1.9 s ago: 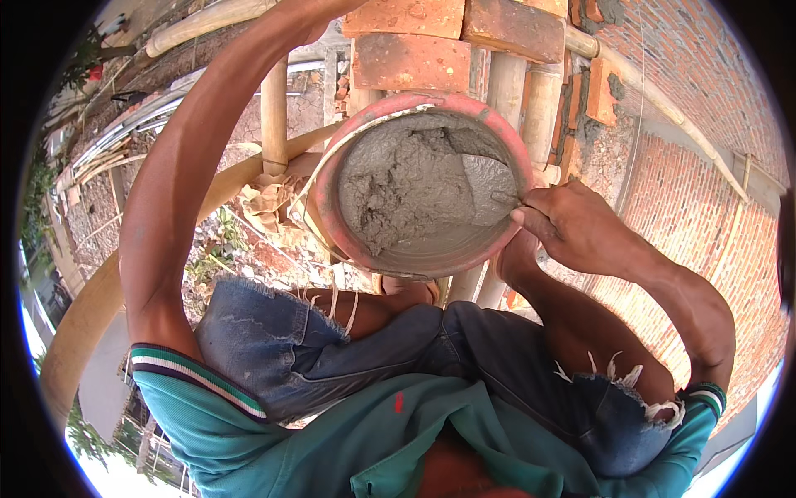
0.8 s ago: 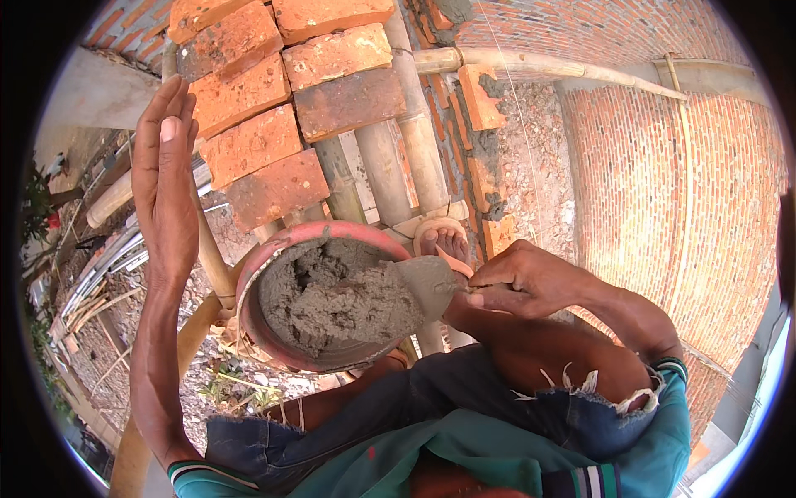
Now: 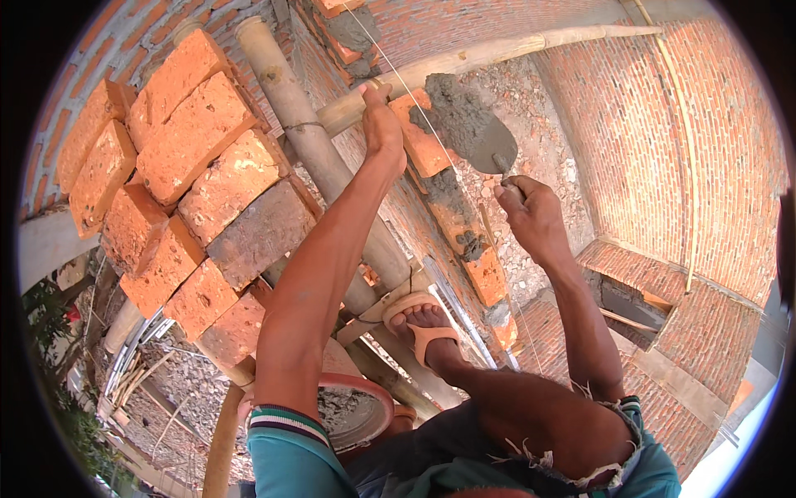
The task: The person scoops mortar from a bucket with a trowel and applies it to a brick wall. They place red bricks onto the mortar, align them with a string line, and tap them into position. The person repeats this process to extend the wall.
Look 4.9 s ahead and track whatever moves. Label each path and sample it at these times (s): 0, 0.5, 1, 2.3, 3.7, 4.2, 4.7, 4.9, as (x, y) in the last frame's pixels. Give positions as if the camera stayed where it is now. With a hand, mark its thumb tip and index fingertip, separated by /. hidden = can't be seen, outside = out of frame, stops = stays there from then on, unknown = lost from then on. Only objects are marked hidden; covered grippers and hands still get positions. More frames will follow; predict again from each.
steel trowel with wooden handle: (490, 147) (504, 142) (476, 194) (384, 242) (511, 143) (428, 33) (444, 25) (367, 201)
left hand: (360, 81)/(387, 83) (390, 59)/(412, 75) (423, 60)/(439, 72) (66, 134)/(68, 118) (177, 288)/(126, 266) (174, 303)/(125, 275) (170, 267)/(120, 257) (157, 269)/(94, 248)
right hand: (500, 189)/(506, 198) (519, 185)/(520, 193) (503, 216)/(509, 237) (461, 258)/(465, 245) (571, 178)/(561, 205) (450, 47)/(466, 56) (493, 39)/(497, 65) (459, 202)/(466, 178)

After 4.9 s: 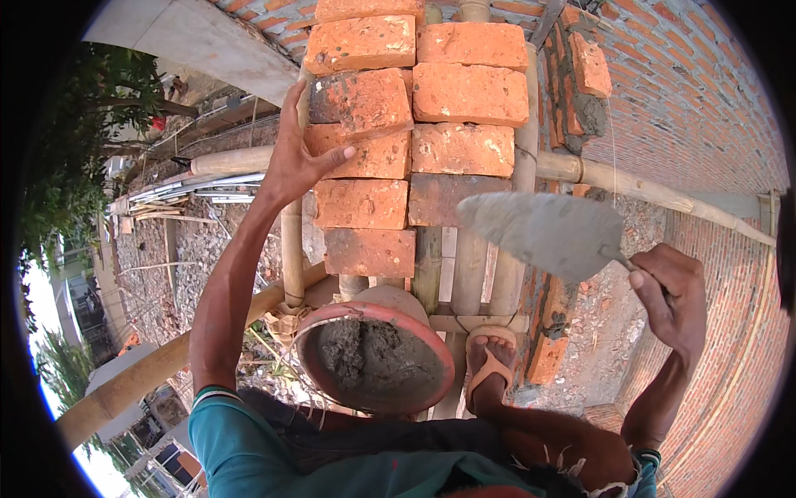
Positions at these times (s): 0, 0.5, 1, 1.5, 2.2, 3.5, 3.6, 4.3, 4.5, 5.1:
steel trowel with wooden handle: (572, 239) (395, 341) (419, 347) stops
red clay brick: (470, 93) (472, 93) (650, 149) (599, 149) (595, 157) (590, 148) (589, 148) (592, 152) (612, 151) (612, 151)
left hand: (357, 148)/(303, 81) (453, 121)/(460, 62) (676, 142)/(642, 108) (499, 65)/(466, 23) unknown
right hand: (632, 275)/(634, 266) (410, 351)/(406, 330) (679, 128)/(668, 91) (588, 140)/(612, 124) (581, 148)/(610, 129) (578, 144)/(614, 129) (578, 144)/(613, 129) (597, 137)/(626, 132) (639, 162)/(645, 147) (643, 177)/(657, 161)

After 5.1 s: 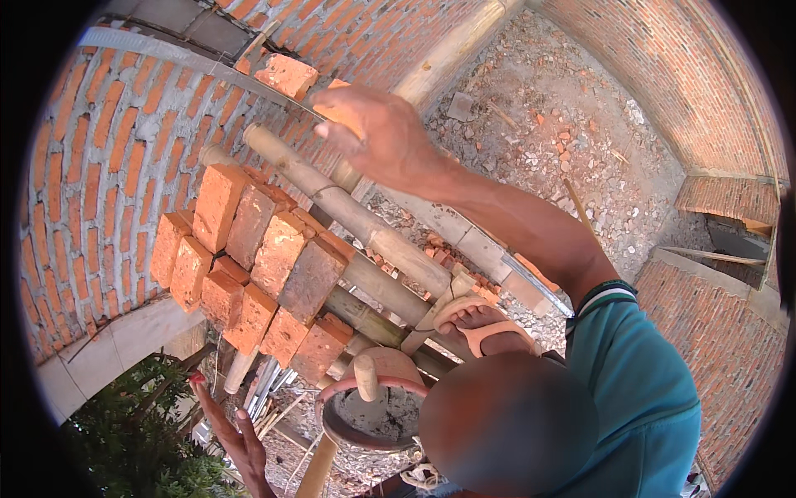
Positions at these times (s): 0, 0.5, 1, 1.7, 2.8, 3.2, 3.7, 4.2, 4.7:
steel trowel with wooden handle: (368, 390) (368, 390) (368, 390) (368, 390) (486, 139) (489, 148) (475, 154) (476, 157) (465, 165)
red clay brick: (342, 110) (350, 113) (350, 113) (351, 114) (357, 117) stops
left hand: (238, 409)/(196, 384) (262, 479)/(236, 462) (263, 469)/(246, 457) (267, 474)/(250, 461) (314, 463)/(303, 447) (343, 228)/(356, 219) (358, 151)/(372, 142) (376, 150)/(384, 149) (387, 153)/(389, 153)
right hand: (320, 134)/(317, 101) (364, 143)/(364, 98) (364, 142)/(362, 100) (356, 119)/(365, 79) (539, 185)/(540, 167) (515, 175)/(519, 178) (506, 185)/(506, 168) (507, 197)/(507, 177) (497, 197)/(496, 180)

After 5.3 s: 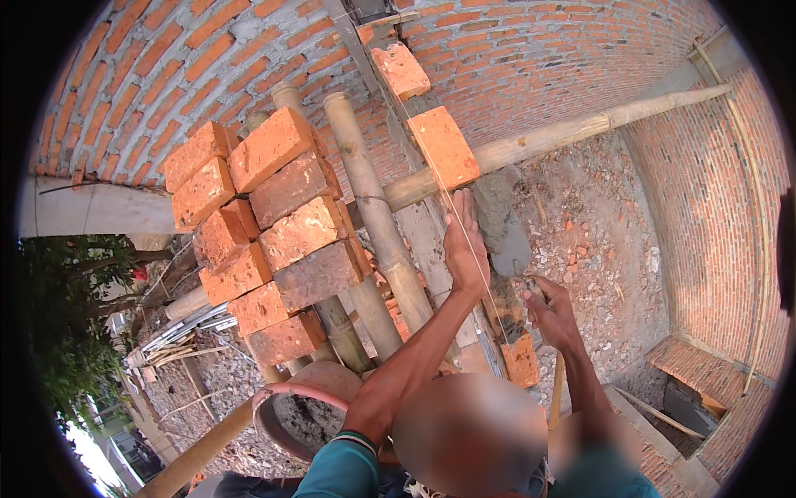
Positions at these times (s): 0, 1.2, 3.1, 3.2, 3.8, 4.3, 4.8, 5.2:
steel trowel with wooden handle: (511, 253) (488, 151) (481, 161) (493, 142) (532, 157) (421, 190) (438, 200) (405, 141)
left hand: (451, 214)/(456, 190) (375, 92)/(406, 86) (373, 102)/(399, 108) (381, 102)/(397, 103) (313, 74)/(328, 66) (62, 281)/(69, 205) (130, 409)/(119, 349) (147, 413)/(138, 367)
right hand: (525, 294)/(524, 280) (507, 187)/(507, 171) (502, 172)/(499, 160) (508, 143)/(505, 150) (548, 179)/(547, 201) (407, 193)/(415, 194) (411, 199)/(416, 201) (386, 134)/(394, 137)

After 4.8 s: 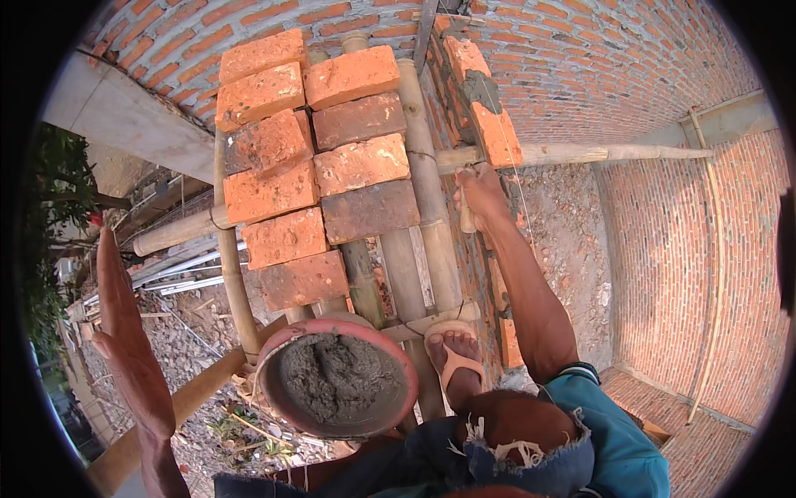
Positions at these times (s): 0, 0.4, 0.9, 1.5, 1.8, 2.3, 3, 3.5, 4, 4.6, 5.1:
steel trowel with wooden handle: (464, 181) (441, 122) (441, 109) (488, 161) (415, 331) (377, 346) (411, 394) (398, 395) (370, 364) (527, 85) (485, 41)
pink mortar bucket: (336, 376) (336, 376) (336, 376) (336, 376) (340, 373) (344, 363) (371, 353) (357, 338) (356, 370) (339, 387) (339, 387)
left hand: (99, 327)/(100, 233) (118, 345)/(112, 277) (121, 301)/(117, 255) (182, 376)/(178, 336) (261, 381)/(279, 368) (262, 364)/(294, 351) (287, 345)/(317, 334) (262, 338)/(291, 327) (268, 378)/(291, 386) (165, 322)/(193, 313) (380, 10)/(377, 19)
right hand: (457, 168)/(458, 172) (439, 109)/(443, 114) (436, 96)/(435, 103) (471, 190)/(472, 197) (475, 358)/(475, 332) (433, 371)/(421, 351) (420, 400)/(443, 410) (431, 405)/(455, 422) (414, 371)/(444, 386) (542, 102)/(538, 125) (481, 55)/(485, 69)

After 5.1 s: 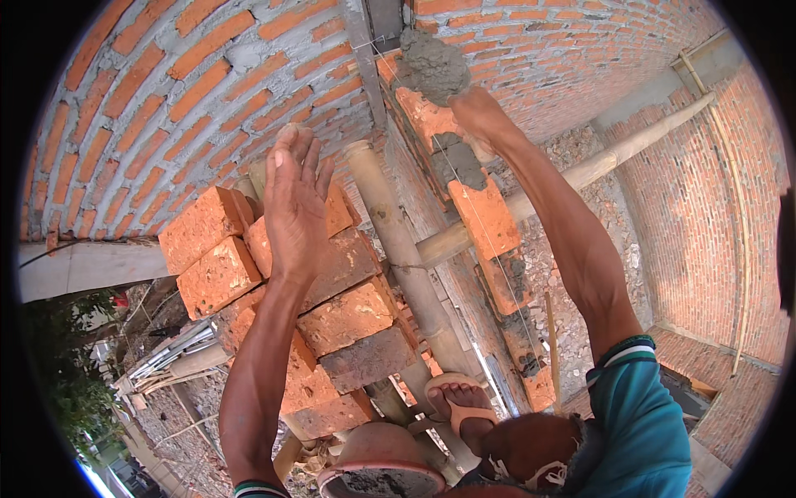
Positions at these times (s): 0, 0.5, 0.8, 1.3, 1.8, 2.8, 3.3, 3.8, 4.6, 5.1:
steel trowel with wooden handle: (445, 81) (452, 98) (455, 96) (453, 103) (470, 72) (511, 133) (495, 139) (395, 117) (421, 381) (417, 436)
pink mortar bucket: (379, 467) (379, 467) (379, 467) (379, 467) (379, 467) (379, 467) (379, 467) (379, 467) (394, 454) (401, 457)
left hand: (279, 155)/(294, 132) (353, 85)/(387, 86) (359, 74)/(391, 71) (359, 53)/(389, 55) (352, 69)/(365, 76) (369, 91)/(396, 104) (132, 359)/(146, 298) outside/(213, 467) (326, 481)/(341, 467) (331, 484)/(354, 469)
right hand: (446, 103)/(456, 118) (459, 138)/(470, 134) (484, 103)/(485, 124) (476, 113)/(494, 122) (484, 86)/(487, 94) (531, 165)/(538, 170) (511, 196)/(520, 203) (381, 130)/(385, 135) (474, 428)/(479, 409) (453, 449)/(456, 435)

